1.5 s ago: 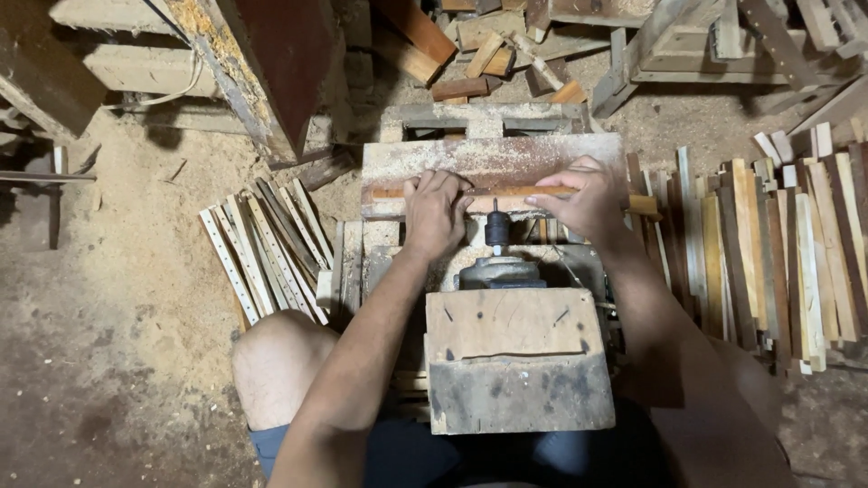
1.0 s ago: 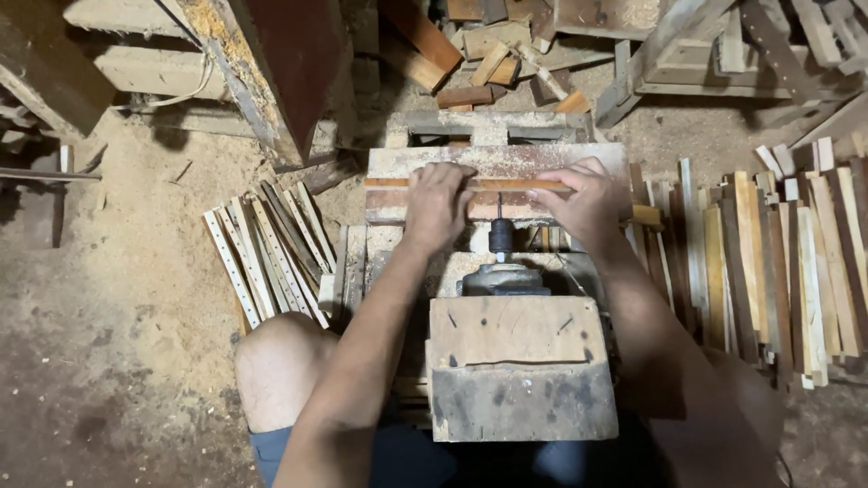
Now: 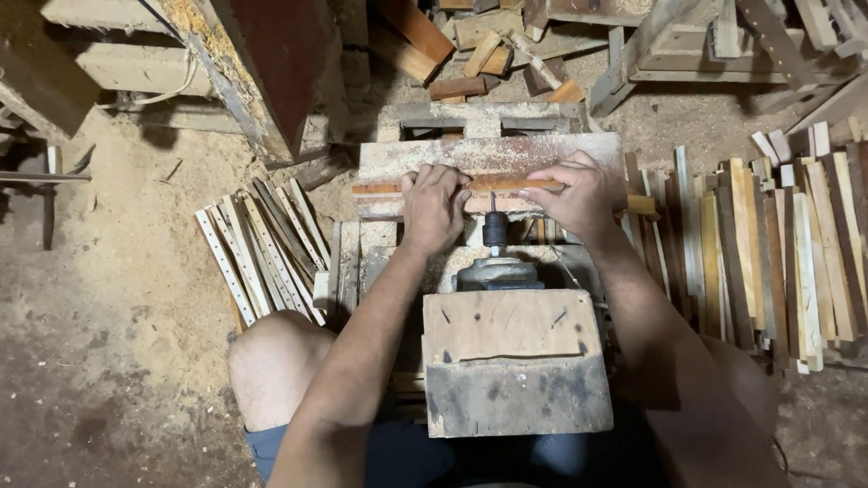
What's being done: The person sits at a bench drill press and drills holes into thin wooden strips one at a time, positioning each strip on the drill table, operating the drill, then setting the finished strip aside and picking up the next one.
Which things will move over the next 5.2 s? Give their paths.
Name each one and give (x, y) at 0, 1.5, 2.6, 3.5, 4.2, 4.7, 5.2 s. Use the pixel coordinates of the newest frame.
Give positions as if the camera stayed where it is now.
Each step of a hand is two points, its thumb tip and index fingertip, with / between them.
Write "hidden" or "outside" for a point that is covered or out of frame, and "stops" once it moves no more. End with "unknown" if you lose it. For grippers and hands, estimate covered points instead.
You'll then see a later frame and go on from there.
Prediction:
reddish-brown wooden strip: (464, 186) (445, 182) (431, 177) (427, 185) (413, 181) stops
right hand: (527, 193)/(533, 180) (526, 188)/(528, 176) (518, 185)/(522, 171) (515, 189)/(517, 176) (514, 184)/(512, 170) stops

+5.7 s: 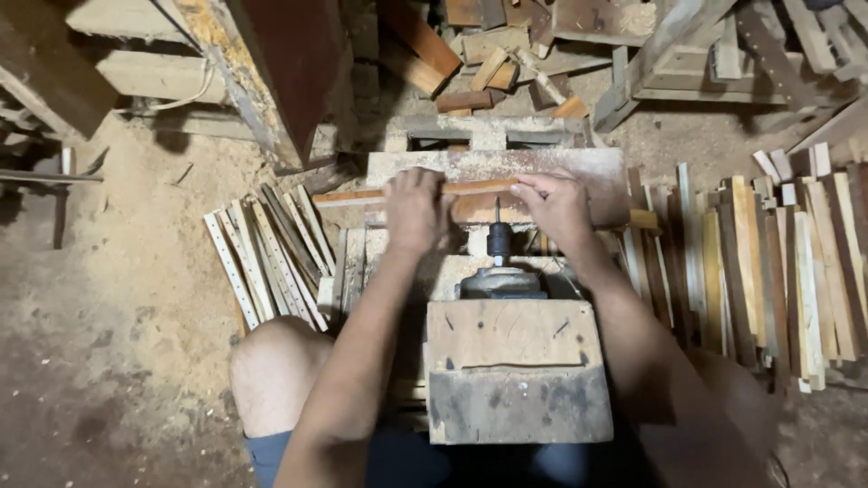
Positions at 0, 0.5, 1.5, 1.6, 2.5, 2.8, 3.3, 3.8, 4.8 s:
reddish-brown wooden strip: (420, 191) (346, 239) (231, 286) stops
yellow-orange wooden strip: hidden hidden hidden hidden hidden hidden hidden (677, 288) (565, 217)
left hand: (450, 199)/(440, 185) (335, 251)/(339, 255) (244, 296)/(246, 281) (245, 298)/(244, 284) (553, 224)/(543, 187) (774, 244)/(748, 220) (706, 275)/(680, 268) (702, 277)/(671, 266) (489, 182)/(487, 167)
right hand: (517, 191)/(517, 174) (487, 198)/(480, 174) (239, 349)/(230, 324) (243, 348)/(238, 334) (587, 263)/(575, 208) (763, 258)/(752, 248) (685, 291)/(682, 293) (695, 291)/(683, 286) (623, 252)/(618, 231)

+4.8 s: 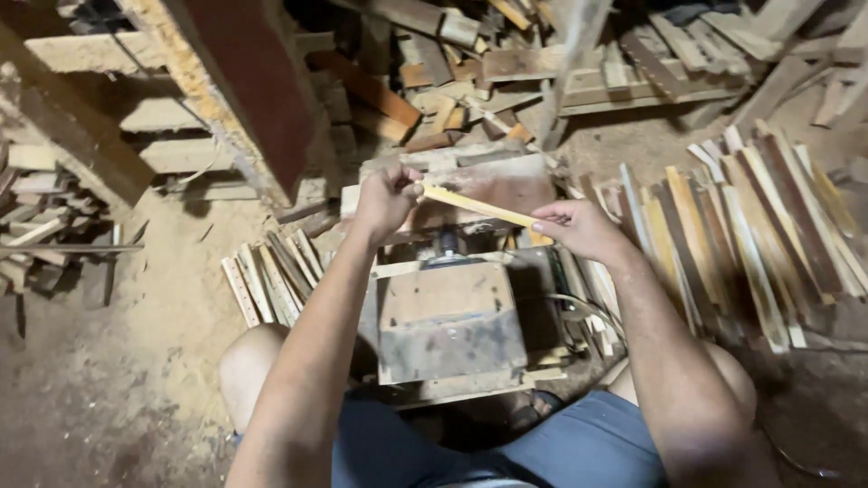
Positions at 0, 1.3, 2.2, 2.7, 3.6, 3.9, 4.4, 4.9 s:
yellow-orange wooden strip: (486, 209) (508, 197) (510, 202) (508, 200) (497, 201) (497, 203) (498, 206) (483, 205)
left hand: (421, 186)/(419, 175) (431, 217)/(430, 211) (429, 220)/(428, 216) (429, 220)/(426, 216) (427, 219)/(424, 213) (427, 221)/(422, 216) (425, 224)/(421, 219) (420, 222)/(421, 215)
right hand: (537, 232)/(533, 217) (468, 209)/(476, 199) (475, 214)/(481, 207) (470, 214)/(476, 205) (453, 212)/(461, 199) (453, 212)/(461, 202) (456, 218)/(462, 207) (477, 214)/(484, 199)

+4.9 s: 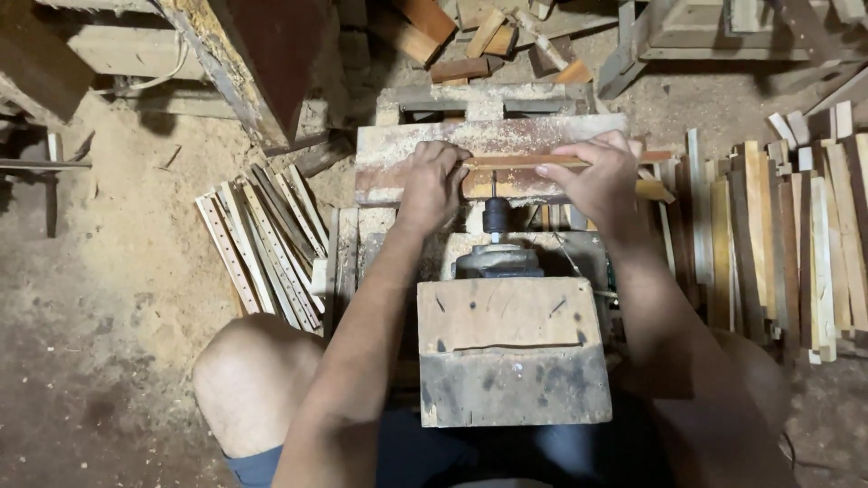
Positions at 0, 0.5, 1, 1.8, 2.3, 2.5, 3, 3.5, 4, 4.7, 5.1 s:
yellow-orange wooden strip: (552, 160) (549, 159) (549, 162) (530, 155) (529, 158) (527, 165) (510, 157) (511, 157) (509, 165) (500, 156) (499, 158)

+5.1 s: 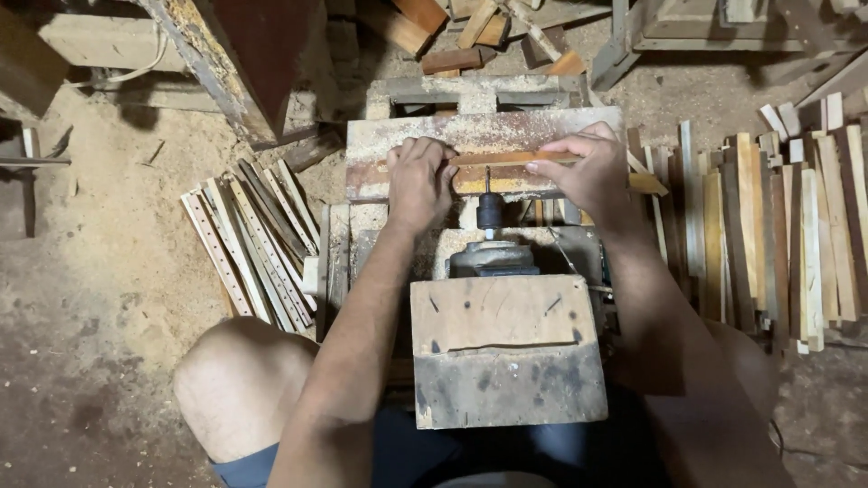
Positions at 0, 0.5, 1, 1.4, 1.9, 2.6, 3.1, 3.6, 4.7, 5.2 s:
yellow-orange wooden strip: (494, 157) (493, 163) (480, 155) (473, 160) (474, 162) (463, 155) (455, 160) (455, 162) (439, 160) (436, 164)
right hand: (533, 168)/(543, 149) (535, 172)/(545, 155) (535, 166)/(547, 143) (523, 169)/(531, 153) (535, 170)/(540, 154) (531, 163)/(538, 145) (525, 166)/(529, 151) (523, 168)/(530, 154) (520, 164)/(523, 149) (519, 168)/(521, 152)

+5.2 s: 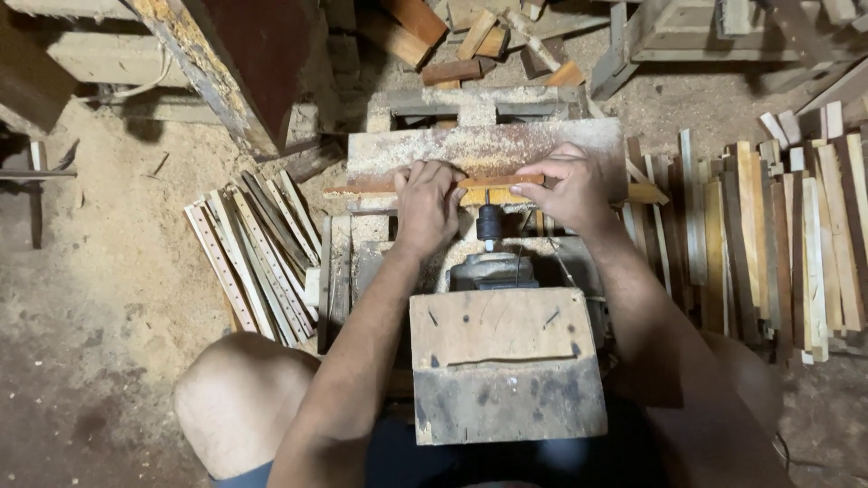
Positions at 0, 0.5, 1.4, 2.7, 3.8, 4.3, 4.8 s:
yellow-orange wooden strip: (437, 184) (421, 181) (416, 184) (405, 183) (197, 263) (200, 277) (140, 317)
left hand: (463, 191)/(459, 185) (464, 186)/(464, 178) (463, 189)/(460, 183) (469, 188)/(467, 183) (210, 251)/(212, 257) (225, 280)/(226, 270) (201, 262)/(210, 248)
right hand: (518, 189)/(521, 174) (519, 183)/(519, 168) (521, 187)/(519, 172) (509, 187)/(506, 171) (250, 231)/(245, 207) (215, 317)/(221, 285) (204, 318)/(208, 303)

